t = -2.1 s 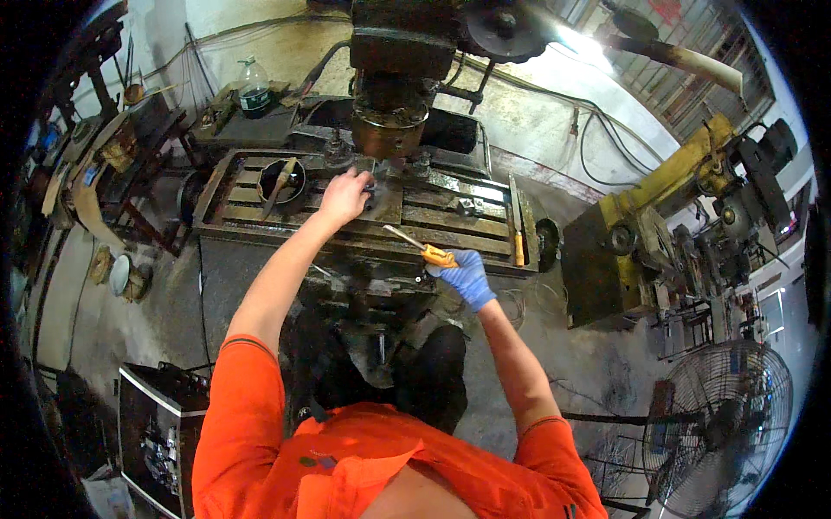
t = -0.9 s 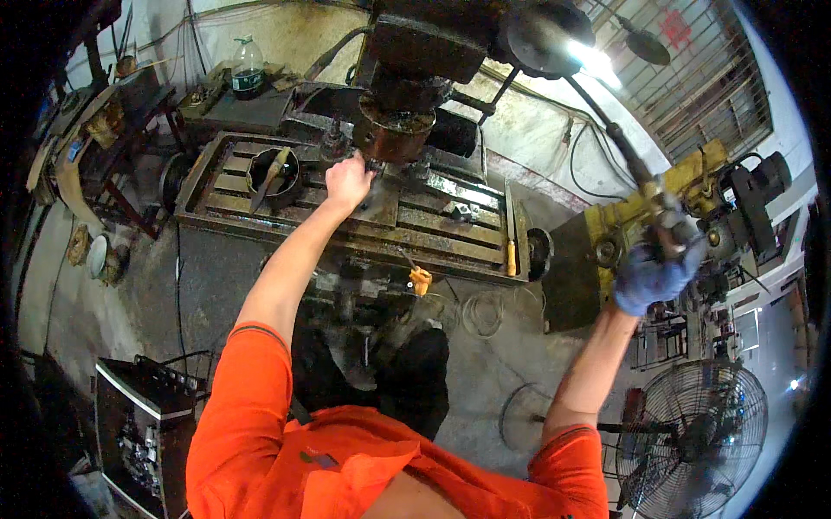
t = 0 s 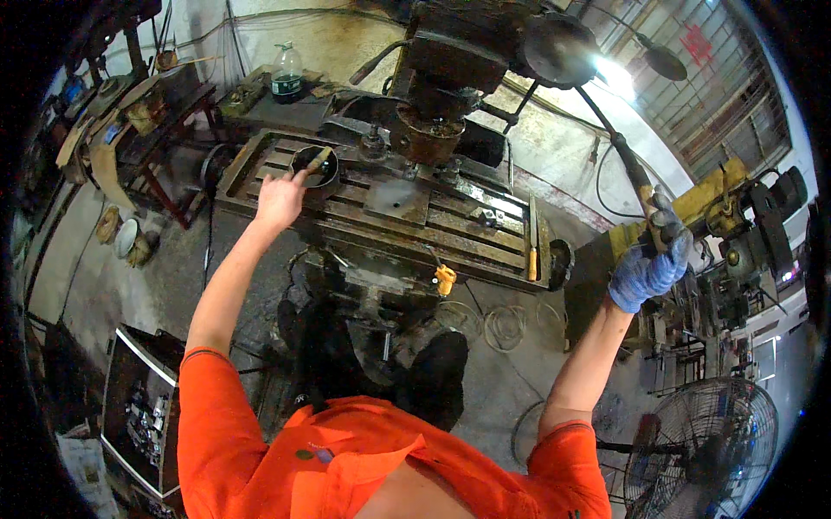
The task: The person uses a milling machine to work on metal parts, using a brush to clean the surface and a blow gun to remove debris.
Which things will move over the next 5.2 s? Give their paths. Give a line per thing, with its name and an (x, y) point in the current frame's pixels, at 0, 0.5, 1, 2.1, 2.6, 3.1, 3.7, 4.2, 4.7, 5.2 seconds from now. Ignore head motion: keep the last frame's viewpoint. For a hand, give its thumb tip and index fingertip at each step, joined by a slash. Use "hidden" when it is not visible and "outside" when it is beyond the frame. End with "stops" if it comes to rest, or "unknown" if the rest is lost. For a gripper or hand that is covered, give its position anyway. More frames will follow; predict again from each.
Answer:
yellow air blow gun: (445, 278) (445, 278) (445, 278) (445, 278) (445, 278) (445, 278) (445, 278) (445, 278) (439, 272) (428, 217)
wooden-handled brush: (312, 165) (381, 163) (393, 177) (313, 163) stops
long feed lever with pipe handle: (632, 166) (628, 169) (618, 173) (623, 191) (634, 162) (639, 157) (667, 149) (695, 136) stops
small metal part: hidden hidden hidden hidden hidden hidden hidden hidden (102, 328) (167, 262)
left hand: (303, 188)/(301, 169) (381, 169)/(379, 168) (381, 180)/(381, 176) (164, 238)/(160, 228) (140, 397)/(133, 387) (147, 383)/(139, 379) (146, 389)/(146, 383) (131, 372)/(126, 374) (91, 313)/(99, 311) (157, 249)/(161, 253)
right hand: (677, 236)/(661, 222) (679, 245)/(657, 229) (660, 252)/(636, 238) (649, 250)/(642, 236) (668, 226)/(670, 216) (694, 225)/(691, 212) (727, 197)/(726, 178) (517, 286)/(522, 279) (430, 285)/(444, 279) (428, 242)/(440, 245)

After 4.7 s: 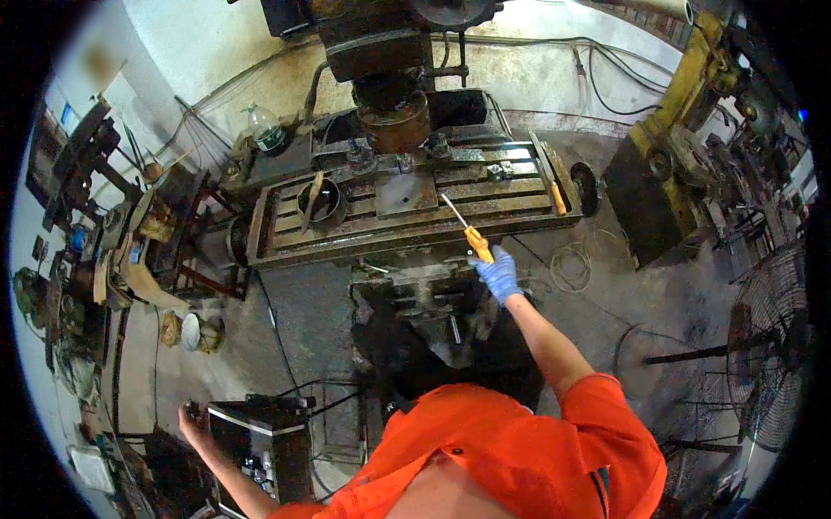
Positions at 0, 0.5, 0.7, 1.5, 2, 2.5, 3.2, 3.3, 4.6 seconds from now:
yellow air blow gun: (476, 241) (438, 197) (441, 201) (482, 226) (482, 246) stops
wooden-handled brush: (313, 200) (313, 200) (313, 200) (313, 200) (313, 200) (313, 200) (313, 200) (313, 200) (391, 176)
long feed lever with pipe handle: (643, 3) (643, 3) (643, 3) (643, 3) (643, 3) outside (586, 64) (587, 64) (582, 76)
small metal part: (195, 411) (229, 334) (268, 313) (403, 182) (412, 162) (409, 160) hidden hidden hidden
left hand: (180, 403)/(186, 399) (216, 327)/(221, 329) (262, 304)/(265, 306) (399, 188)/(398, 178) (412, 172)/(401, 164) (410, 169)/(394, 162) (332, 195)/(325, 178) (320, 200)/(310, 181) (379, 185)/(379, 180)
right hand: (473, 257)/(486, 246) (448, 219)/(462, 217) (452, 221)/(465, 219) (479, 241)/(483, 233) (528, 250)/(534, 243) unknown

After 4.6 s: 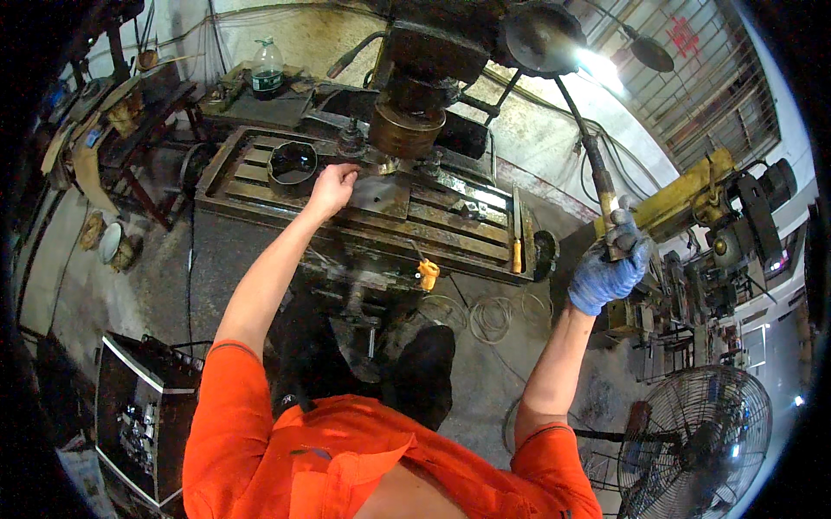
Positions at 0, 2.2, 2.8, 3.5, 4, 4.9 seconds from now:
yellow air blow gun: (427, 272) (427, 272) (427, 272) (413, 227) (405, 221) (330, 356)
wooden-handled brush: (369, 170) (342, 164) (279, 153) (286, 153) stops
long feed lever with pipe handle: (596, 162) hidden (685, 100) stops
left hand: (354, 174)/(356, 169) (326, 173)/(327, 164) (270, 178)/(269, 167) (188, 241)/(185, 232) (203, 266)/(203, 268) (290, 288)/(298, 286)
right hand: (648, 243)/(618, 246) (752, 122)/(733, 102) (429, 287)/(435, 281) (413, 249)/(435, 248) (407, 245)/(415, 249) (343, 381)/(361, 368)

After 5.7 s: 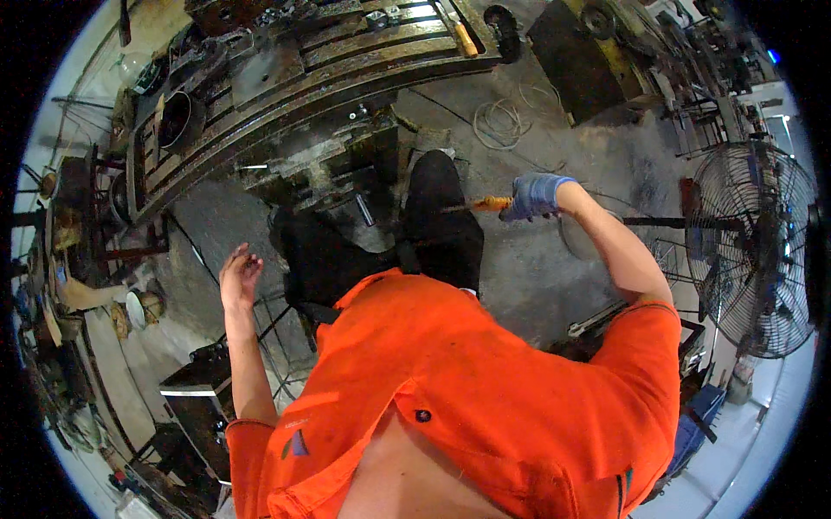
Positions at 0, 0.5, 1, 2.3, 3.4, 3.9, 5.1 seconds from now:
yellow air blow gun: (490, 204) (478, 207) (314, 267) (329, 239) (254, 226) (311, 158) (365, 112)
small metal part: hidden hidden hidden hidden (189, 233) (222, 172) (261, 46)
left hand: (242, 255)/(245, 245) (250, 257)/(253, 246) (241, 293)/(238, 282) (235, 411)/(224, 407) (175, 233)/(186, 220) (211, 157)/(221, 153) (267, 57)/(262, 51)
right hand: (508, 218)/(533, 216) (498, 220)/(514, 210) (329, 276)/(345, 255) (345, 258)/(347, 238) (266, 243)/(292, 209) (319, 180)/(355, 159) (408, 121)/(416, 109)

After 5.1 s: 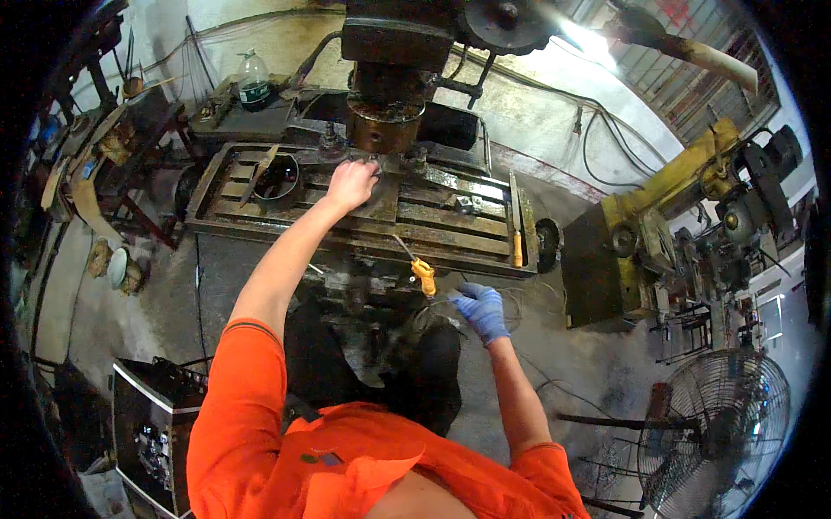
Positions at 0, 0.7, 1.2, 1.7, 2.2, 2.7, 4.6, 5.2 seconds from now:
yellow air blow gun: (422, 274) (422, 274) (422, 274) (422, 274) (422, 274) (422, 274) (422, 274) (447, 253)
long feed lever with pipe handle: (673, 47) (671, 57) (612, 139) (602, 147) (590, 159) (579, 150) (674, 50) (674, 50)
small metal part: hidden hidden hidden hidden hidden hidden (110, 327) (148, 304)
left hand: (374, 179)/(372, 171) (372, 173)/(358, 162) (372, 172)/(357, 167) (327, 191)/(331, 184) (165, 249)/(166, 246) (125, 285)/(124, 281) (98, 328)/(99, 322) (134, 288)/(142, 284)
right hand: (452, 296)/(460, 288) (775, 105)/(752, 69) (686, 215)/(655, 194) (666, 229)/(642, 205) (647, 236)/(618, 229) (628, 222)/(608, 216) (473, 278)/(473, 279) (415, 282)/(425, 271)

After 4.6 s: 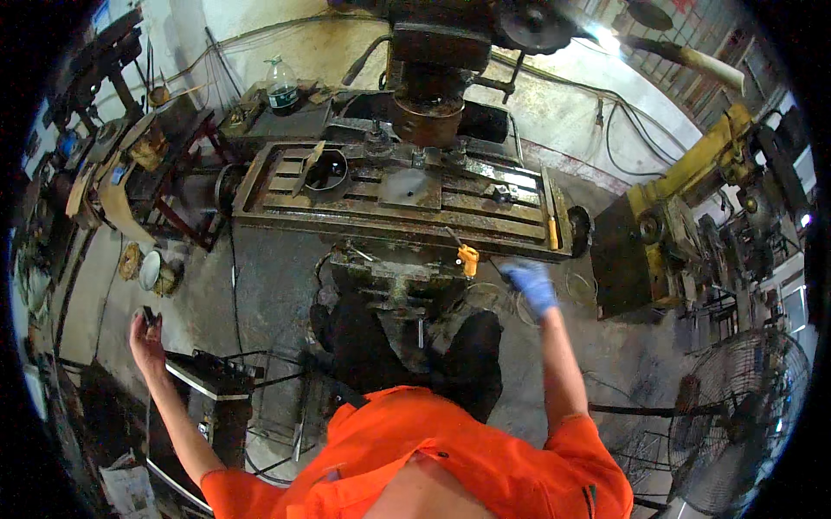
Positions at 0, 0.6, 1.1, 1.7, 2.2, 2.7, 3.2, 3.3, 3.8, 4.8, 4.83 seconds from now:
yellow air blow gun: (467, 258) (492, 233) (294, 307) (440, 191) (468, 235) (470, 246) (468, 258) stops
long feed lever with pipe handle: (669, 52) (669, 52) (669, 52) (669, 52) (669, 52) (669, 52) (669, 52) (669, 52) (664, 44) (618, 121) (619, 120)
small metal part: (151, 318) (194, 294) (243, 287) (264, 268) (377, 187) (405, 170) (416, 158) (416, 159) (418, 157) hidden hidden
left hand: (137, 319)/(139, 314) (180, 278)/(187, 275) (235, 280)/(240, 282) (254, 262)/(256, 265) (383, 195)/(379, 192) (405, 179)/(406, 169) (416, 170)/(413, 159) (416, 169)/(409, 157) (418, 166)/(405, 158) (306, 190)/(302, 164) (307, 192)/(304, 167)
right hand: (513, 260)/(513, 261) (462, 263)/(471, 253) (307, 326)/(334, 314) (438, 208)/(455, 213) (470, 255)/(495, 262) (465, 256)/(469, 247) (497, 287)/(501, 283) (517, 284)/(520, 278) (764, 99)/(742, 73) (684, 189)/(660, 184) (684, 189)/(660, 184)

